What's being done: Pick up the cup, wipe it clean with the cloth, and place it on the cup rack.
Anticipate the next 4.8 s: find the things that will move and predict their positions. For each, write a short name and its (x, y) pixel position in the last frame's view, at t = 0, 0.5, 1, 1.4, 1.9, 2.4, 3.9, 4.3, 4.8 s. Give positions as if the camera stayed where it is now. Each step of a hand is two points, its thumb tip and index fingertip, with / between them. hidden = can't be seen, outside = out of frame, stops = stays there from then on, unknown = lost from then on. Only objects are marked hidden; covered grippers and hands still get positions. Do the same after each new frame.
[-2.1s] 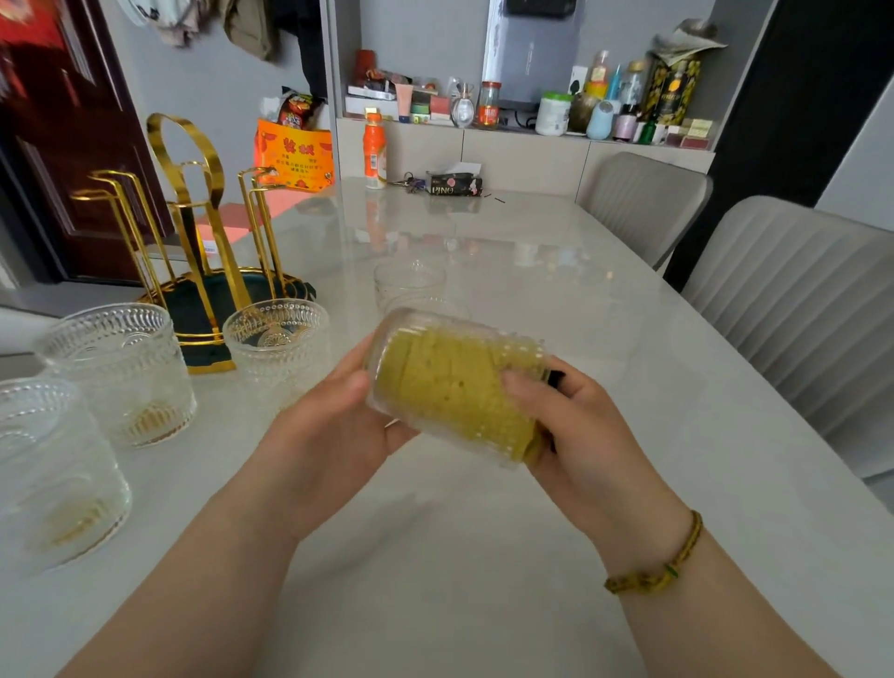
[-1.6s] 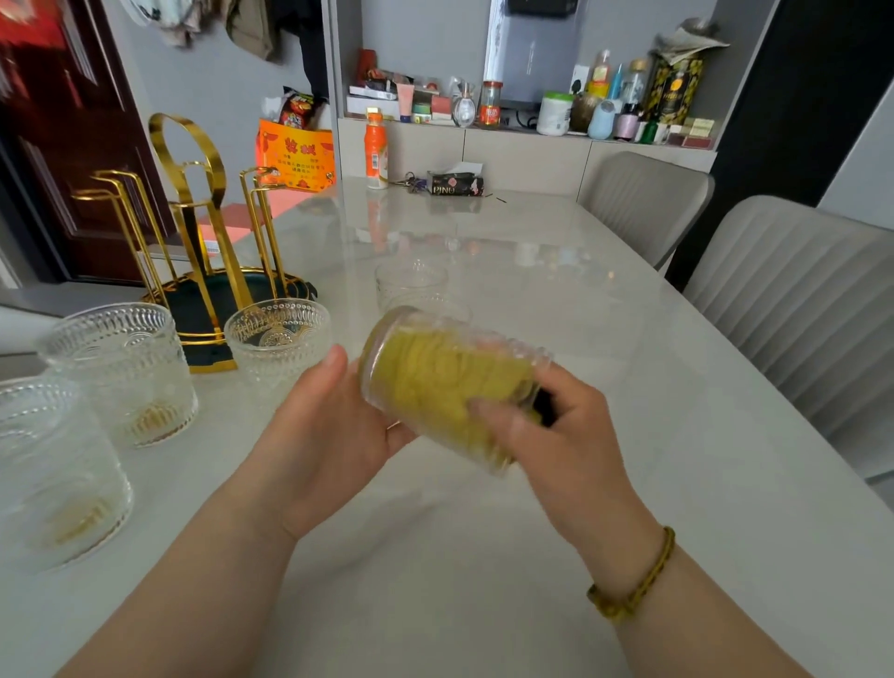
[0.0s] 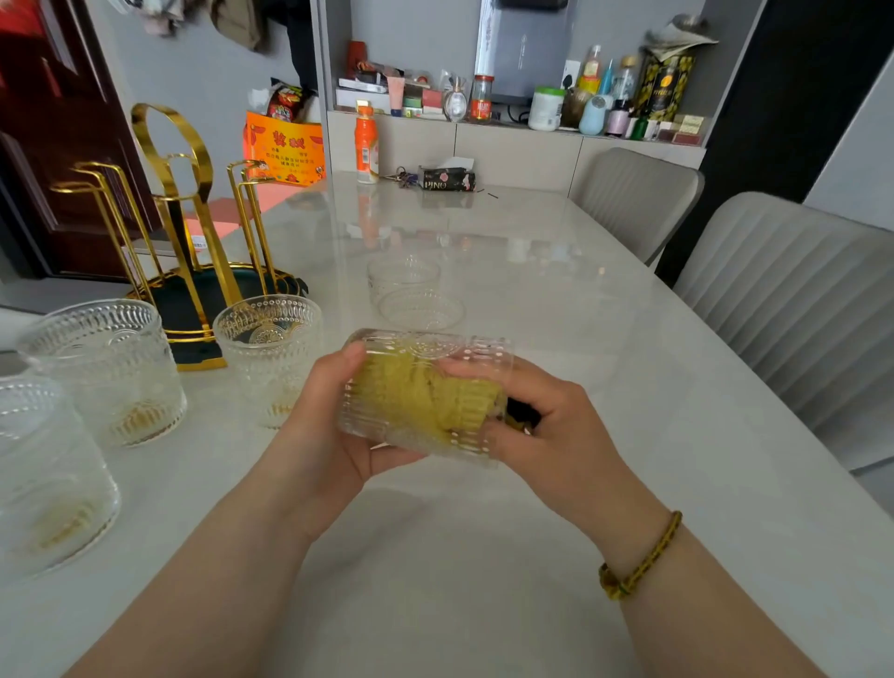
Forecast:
clear embossed glass cup: (425, 393) (377, 352) (402, 374) (438, 406) (417, 400) (434, 390) (430, 396) (425, 405) (363, 329)
yellow cloth with black loop: (430, 396) (540, 356) (515, 385) (511, 418) (481, 463) (482, 468) (484, 453) (503, 419) (492, 403)
left hand: (364, 346)/(421, 347) (299, 325)/(372, 309) (343, 325)/(401, 325) (400, 377)/(431, 359) (361, 347)/(416, 347) (393, 359)/(414, 350) (402, 348)/(433, 347) (376, 341)/(438, 358) (291, 317)/(351, 295)
right hand: (461, 431)/(433, 353) (565, 326)/(553, 311) (512, 345)/(523, 306) (475, 384)/(484, 344) (454, 389)/(457, 382) (461, 396)/(447, 388) (463, 384)/(467, 372) (473, 377)/(498, 359) (517, 353)/(477, 336)

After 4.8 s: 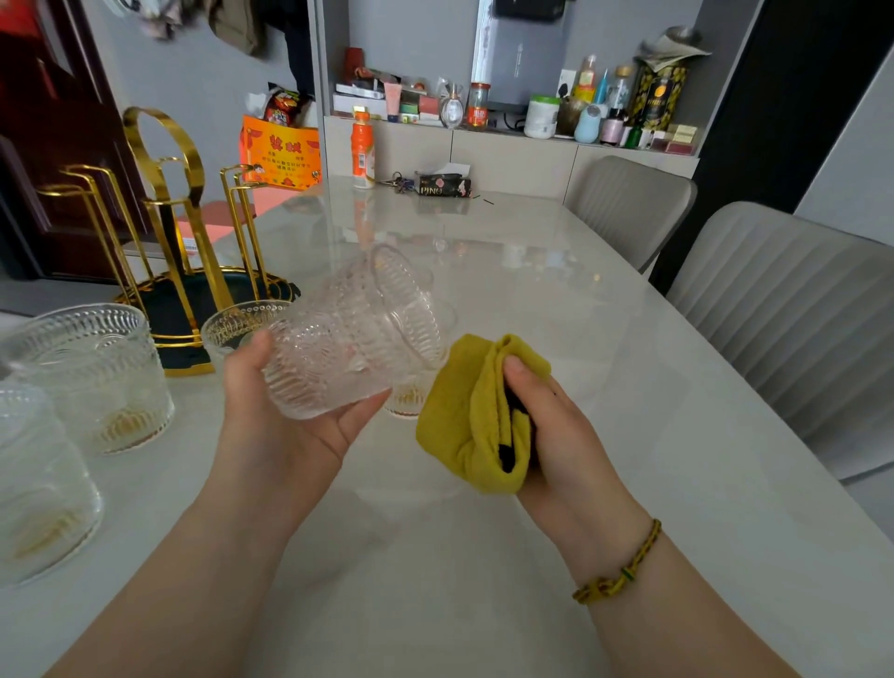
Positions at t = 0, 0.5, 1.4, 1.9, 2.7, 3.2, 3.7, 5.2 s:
clear embossed glass cup: (352, 335) (419, 357) (365, 349) (367, 352) (379, 352) (387, 351) (390, 359) hidden
yellow cloth with black loop: (482, 411) (479, 430) (429, 472) (463, 444) (437, 494) (442, 490) (439, 490) (418, 435)
left hand: (278, 323)/(340, 302) (406, 368)/(410, 324) (410, 406)/(391, 334) (460, 427)/(383, 340) (451, 412)/(376, 344) (453, 412)/(385, 361) (475, 418)/(401, 351) unknown
right hand: (507, 362)/(467, 344) (532, 348)/(469, 351) (430, 420)/(421, 391) (465, 392)/(455, 378) (436, 420)/(420, 416) (436, 421)/(413, 420) (436, 429)/(418, 419) (432, 401)/(419, 387)

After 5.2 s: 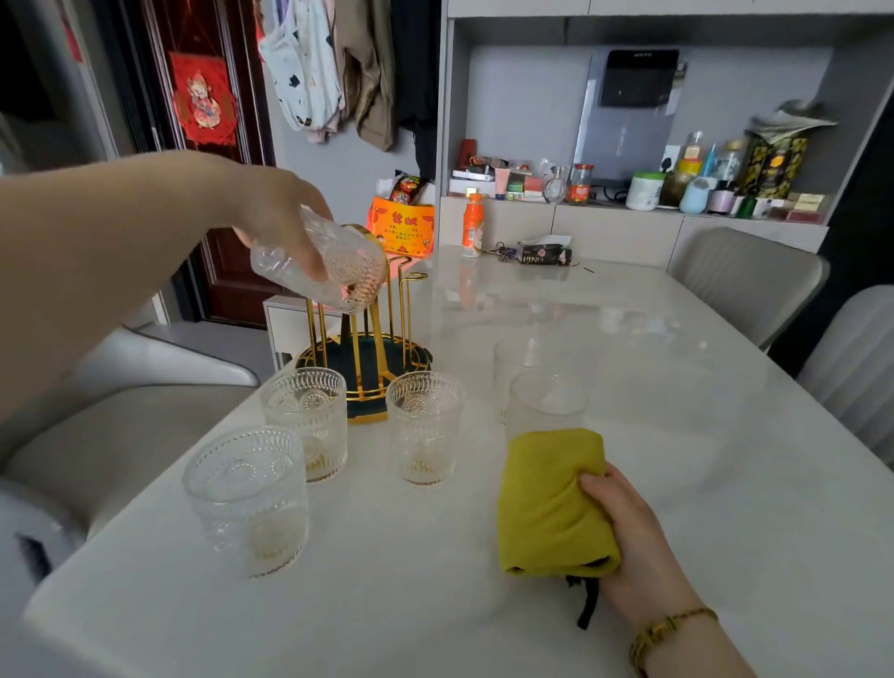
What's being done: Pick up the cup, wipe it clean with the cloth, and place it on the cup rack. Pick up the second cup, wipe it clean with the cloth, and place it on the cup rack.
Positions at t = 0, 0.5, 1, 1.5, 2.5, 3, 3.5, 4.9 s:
clear embossed glass cup: hidden (359, 309) (363, 333) (373, 341) stops
clear embossed glass cup: (425, 426) (425, 426) (425, 426) (425, 426) (464, 449) (506, 488) (514, 493) (507, 473)
yellow cloth with black loop: (555, 503) (560, 502) (583, 488) (587, 490) (561, 486) (569, 494) (581, 490) (577, 493)
right hand: (567, 473)/(556, 459) (580, 478)/(548, 451) (598, 453)/(578, 440) (604, 460)/(589, 442) (557, 470)/(577, 437) (542, 491)/(549, 439) (544, 472)/(558, 439) (544, 481)/(558, 441)

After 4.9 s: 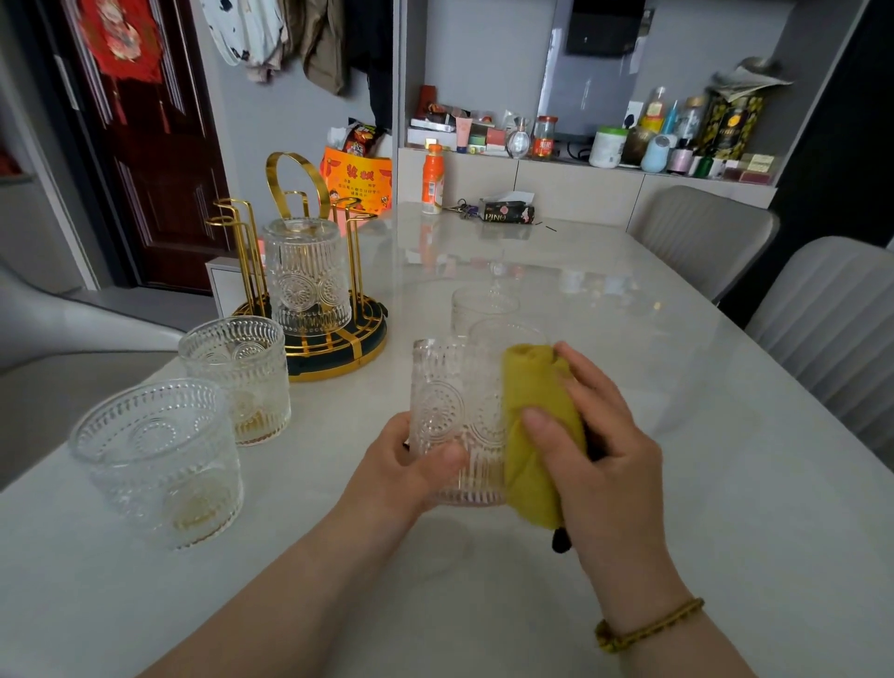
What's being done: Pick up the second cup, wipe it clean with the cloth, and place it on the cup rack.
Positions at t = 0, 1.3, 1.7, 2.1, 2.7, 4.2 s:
clear embossed glass cup: (464, 421) (423, 395) (443, 400) (443, 387) (429, 385) (433, 382)
yellow cloth with black loop: (539, 433) (490, 470) (520, 450) (500, 456) (499, 467) (513, 463)
left hand: (476, 466)/(458, 411) (441, 410)/(455, 398) (436, 408)/(477, 394) (415, 387)/(429, 388) (426, 432)/(473, 404) (421, 428)/(473, 400)
right hand: (504, 423)/(519, 378) (452, 458)/(447, 424) (510, 420)/(513, 388) (465, 450)/(486, 395) (454, 451)/(466, 416) (485, 436)/(487, 410)

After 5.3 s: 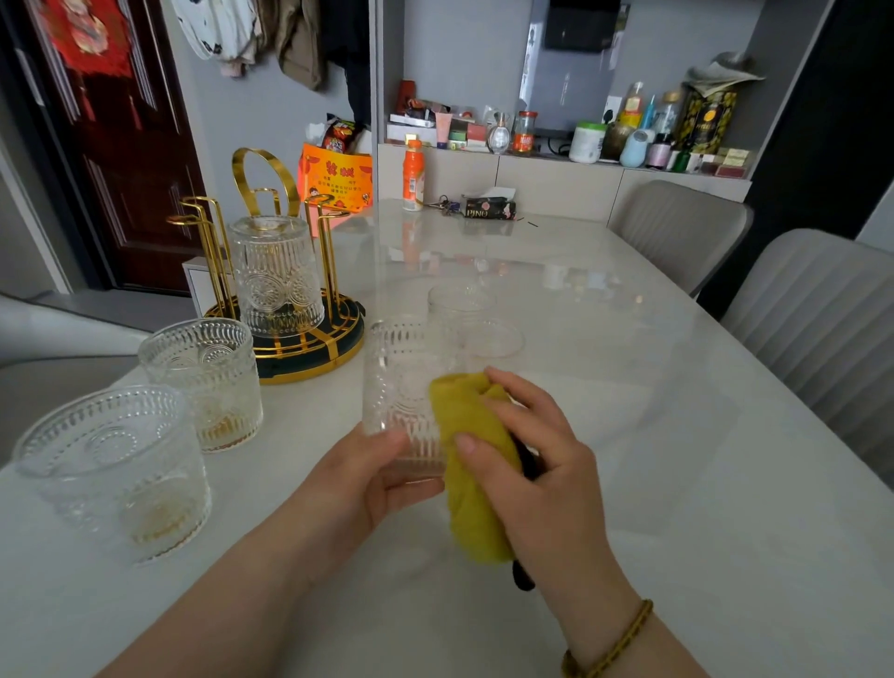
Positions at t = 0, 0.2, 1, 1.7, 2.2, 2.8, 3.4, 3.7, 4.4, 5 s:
clear embossed glass cup: (415, 394) (444, 426) (403, 389) (414, 391) (407, 396) (405, 392) (413, 399) (446, 421) (429, 408) (434, 425)
yellow cloth with black loop: (474, 461) (512, 437) (488, 461) (489, 452) (458, 468) (462, 460) (482, 449) (526, 430) (499, 444) (507, 437)
left hand: (423, 459)/(449, 419) (445, 485)/(463, 434) (397, 457)/(441, 412) (400, 436)/(453, 410) (433, 443)/(444, 402) (400, 450)/(449, 422) (432, 484)/(426, 406) (443, 490)/(450, 420) (404, 425)/(461, 414) (447, 488)/(464, 429)
right hand: (437, 447)/(443, 397) (477, 413)/(486, 378) (460, 424)/(465, 421) (480, 415)/(474, 401) (437, 449)/(438, 390) (438, 449)/(441, 381) (448, 432)/(454, 386) (509, 387)/(504, 391) (472, 401)/(481, 386) (477, 417)/(497, 369)

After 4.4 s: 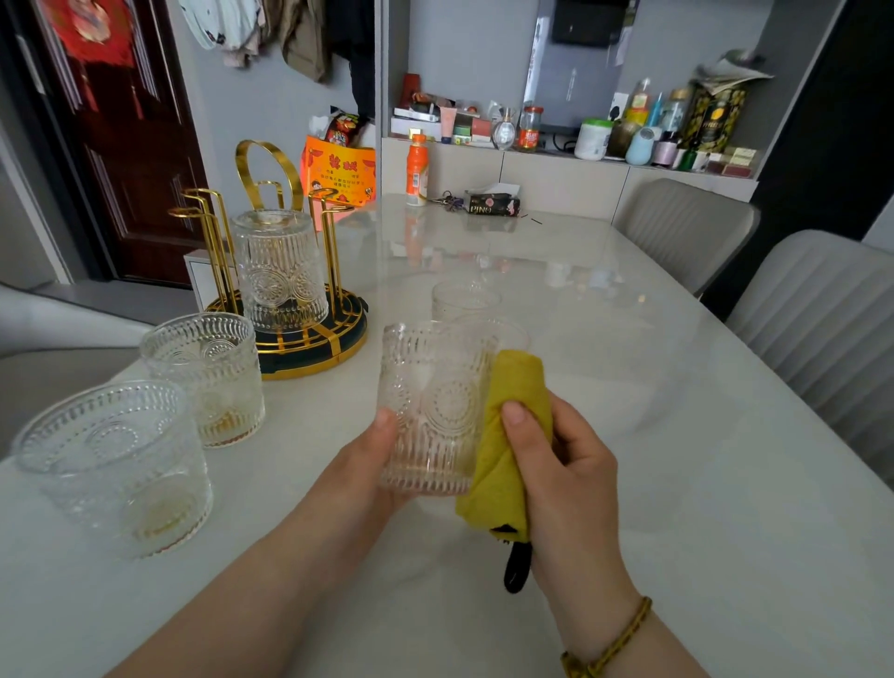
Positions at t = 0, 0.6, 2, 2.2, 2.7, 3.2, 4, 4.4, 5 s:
clear embossed glass cup: (434, 408) (440, 425) (416, 391) (443, 398) (460, 400) (416, 389) (431, 403) (406, 386) (465, 456)
yellow cloth with black loop: (506, 446) (514, 439) (484, 459) (516, 440) (519, 440) (502, 449) (500, 454) (478, 468) (590, 407)
left hand: (410, 426)/(466, 413) (453, 490)/(468, 429) (402, 418)/(432, 410) (422, 418)/(460, 414) (428, 409)/(443, 402) (425, 445)/(452, 393) (431, 444)/(460, 406) (403, 428)/(456, 390) (446, 524)/(470, 428)
right hand: (479, 402)/(488, 386) (484, 418)/(505, 370) (457, 435)/(461, 395) (494, 414)/(501, 369) (485, 417)/(508, 375) (491, 429)/(481, 378) (481, 431)/(482, 385) (459, 444)/(453, 398) (567, 374)/(618, 339)

